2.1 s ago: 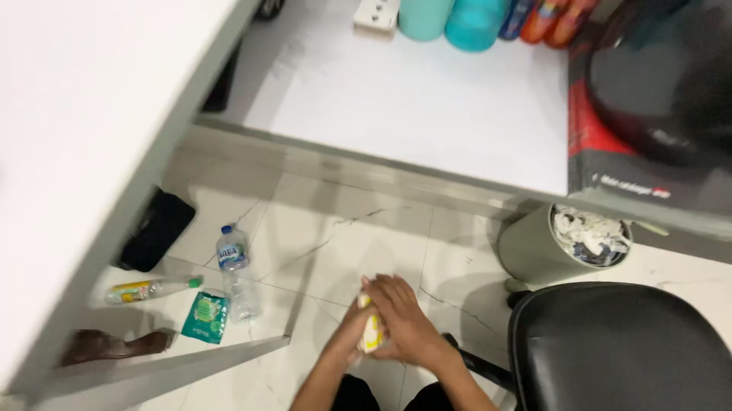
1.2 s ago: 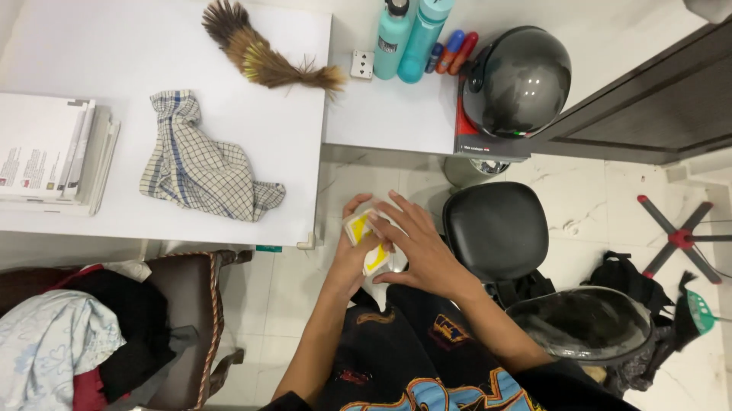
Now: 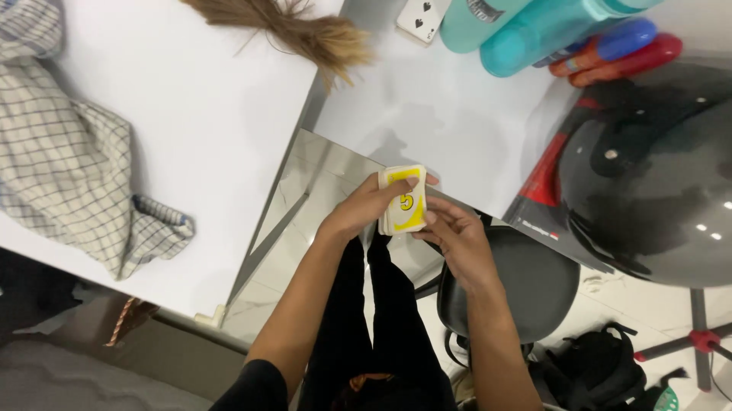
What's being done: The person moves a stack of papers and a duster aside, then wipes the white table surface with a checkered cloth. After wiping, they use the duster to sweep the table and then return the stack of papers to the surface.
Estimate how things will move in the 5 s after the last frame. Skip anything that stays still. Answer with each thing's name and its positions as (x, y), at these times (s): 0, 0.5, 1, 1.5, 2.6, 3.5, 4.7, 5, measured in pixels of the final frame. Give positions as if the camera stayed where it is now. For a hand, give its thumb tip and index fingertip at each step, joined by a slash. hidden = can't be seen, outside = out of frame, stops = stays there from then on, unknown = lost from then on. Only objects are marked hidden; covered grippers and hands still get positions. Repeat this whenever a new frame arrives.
deck of yellow UNO cards: (403, 200) (349, 58) (323, 60) (324, 33) outside outside outside outside
brown feather duster: (286, 23) (286, 23) (286, 23) (286, 23) (286, 23) (286, 23) outside outside
left hand: (414, 182)/(432, 181) (384, 86)/(337, 43) (356, 70)/(340, 47) (352, 65)/(317, 39) outside (370, 20)/outside (166, 390)/(172, 378) (90, 364)/(100, 348)
right hand: (426, 215)/(418, 198) (376, 94)/(386, 78) (306, 56)/(324, 17) (348, 36)/(354, 7) (383, 85)/(392, 55) (356, 72)/(359, 32) (105, 93)/(66, 58) (66, 182)/(31, 156)

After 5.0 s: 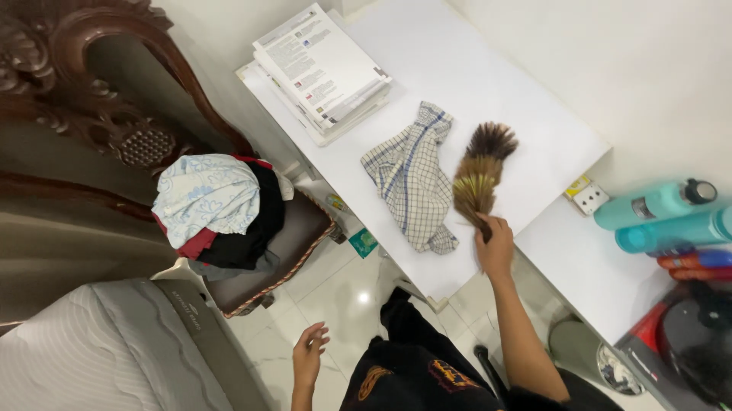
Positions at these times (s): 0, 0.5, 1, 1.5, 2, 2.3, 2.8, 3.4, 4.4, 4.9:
brown feather duster: (476, 186) (497, 146) stops
stack of printed papers: (323, 71) (323, 71) (352, 63) (344, 96) (353, 83) (395, 53) (379, 7) outside (385, 23) outside
left hand: (318, 330)/(321, 324) (332, 142)/(330, 133) (326, 104)/(315, 102) (322, 104)/(313, 111) (332, 92)/(322, 87) (347, 64)/(340, 48) outside (338, 1)/outside (347, 0)/outside outside
right hand: (479, 232)/(481, 214) (410, 82)/(417, 61) (369, 65)/(405, 44) (363, 83)/(396, 98) (397, 75)/(407, 98) (413, 69)/(424, 77) (424, 47)/(442, 38) outside (399, 81)/(448, 75) (354, 48)/(410, 33)

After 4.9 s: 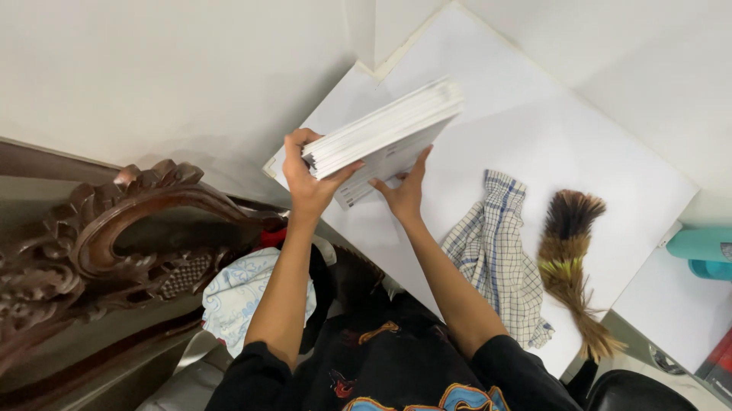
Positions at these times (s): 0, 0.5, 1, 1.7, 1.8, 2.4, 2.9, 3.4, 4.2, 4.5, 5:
brown feather duster: (564, 268) (564, 268) (564, 268) (564, 268) (564, 268) (564, 268) (527, 289) (620, 336) (669, 337) stops
stack of printed papers: (383, 139) (312, 76) (315, 59) (318, 57) (316, 65) (329, 120) stops
checkered cloth: (501, 260) (501, 260) (501, 260) (501, 260) (501, 260) (501, 260) (492, 280) (475, 307) (517, 323) (574, 294) (575, 294)
left hand: (363, 164)/(319, 140) (291, 79)/(246, 72) (296, 64)/(242, 46) (285, 84)/(220, 47) (287, 101)/(221, 72) (390, 197)/(385, 165) (471, 321)/(500, 291) (460, 318)/(468, 304) (508, 350)/(517, 330) (496, 341)/(502, 317) (381, 230)/(365, 211)
right hand: (370, 180)/(432, 149) (303, 166)/(355, 109) (300, 146)/(353, 97) (303, 143)/(355, 92) (303, 144)/(354, 92) (397, 174)/(431, 137) (515, 300)/(536, 284) (612, 346)/(626, 330) (555, 349)/(572, 320) (561, 317)/(575, 294) (558, 293)/(576, 278)

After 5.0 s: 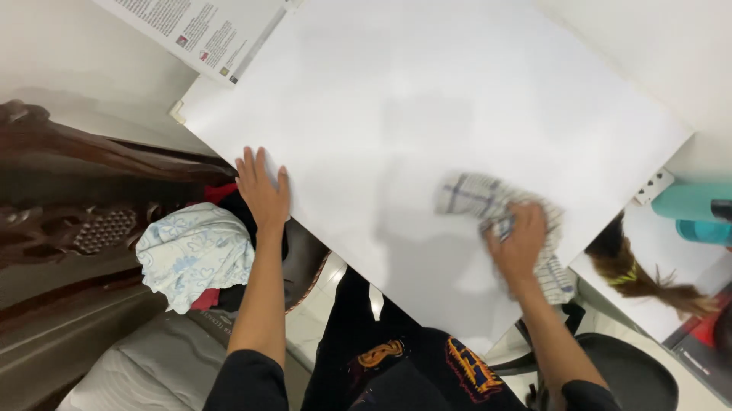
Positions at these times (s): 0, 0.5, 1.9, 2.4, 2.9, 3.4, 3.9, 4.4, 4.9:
checkered cloth: (512, 223) (429, 137) (395, 71) (306, 138) (334, 127) outside (319, 116) (204, 121) (359, 11)
left hand: (288, 172)/(266, 150) (269, 148)/(247, 129) (249, 280)/(257, 274) (209, 243)/(210, 233) (242, 157)/(241, 142) (249, 127)/(233, 106) (230, 144)/(202, 129) (213, 160)/(200, 152) (281, 118)/(265, 88)
right hand: (491, 223)/(509, 205) (406, 130)/(413, 124) (380, 69)/(387, 45) (323, 131)/(321, 113) (346, 113)/(344, 91) outside (307, 111)/(285, 90) (207, 141)/(175, 121) (341, 20)/outside

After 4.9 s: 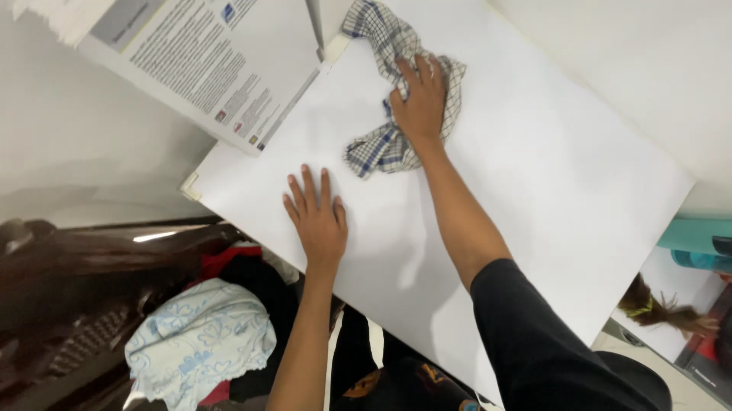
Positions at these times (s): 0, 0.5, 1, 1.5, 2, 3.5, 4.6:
checkered cloth: (406, 97) (446, 43) (462, 81) (491, 183) (453, 294) (587, 245) (565, 197)
left hand: (333, 200)/(318, 173) (350, 192)/(339, 161) (345, 196)/(335, 167) (337, 192)/(324, 166) (330, 196)/(315, 169) (453, 287)/(456, 256) (450, 284)/(460, 260)
right hand: (390, 106)/(393, 74) (430, 15)/outside (452, 74)/(459, 43) (489, 160)/(491, 146) (451, 290)/(447, 264) (577, 244)/(591, 217) (554, 205)/(566, 200)

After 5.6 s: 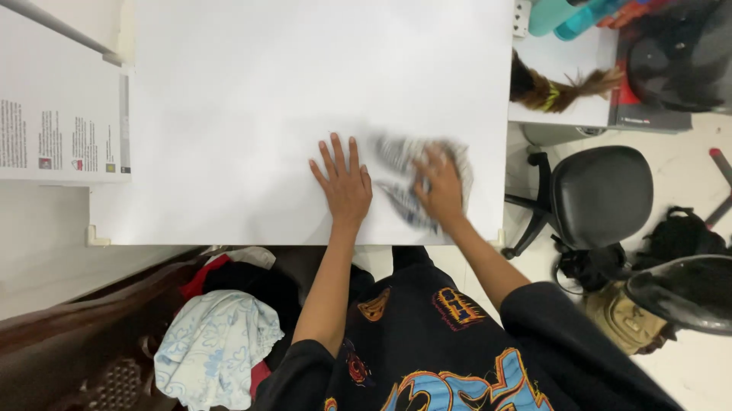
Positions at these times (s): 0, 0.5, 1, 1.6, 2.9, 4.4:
checkered cloth: (423, 177) (429, 224) (437, 197) (461, 96) (489, 158) (451, 90)
left hand: (363, 169)/(354, 140) (369, 179)/(365, 149) (365, 178)/(363, 146) (359, 184)/(364, 159) (347, 173)/(359, 146) (343, 209)/(337, 190)
right hand: (428, 181)/(425, 164) (429, 210)/(431, 198) (432, 202)/(431, 188) (448, 92)/(439, 66) (491, 156)/(503, 121) (448, 89)/(441, 67)

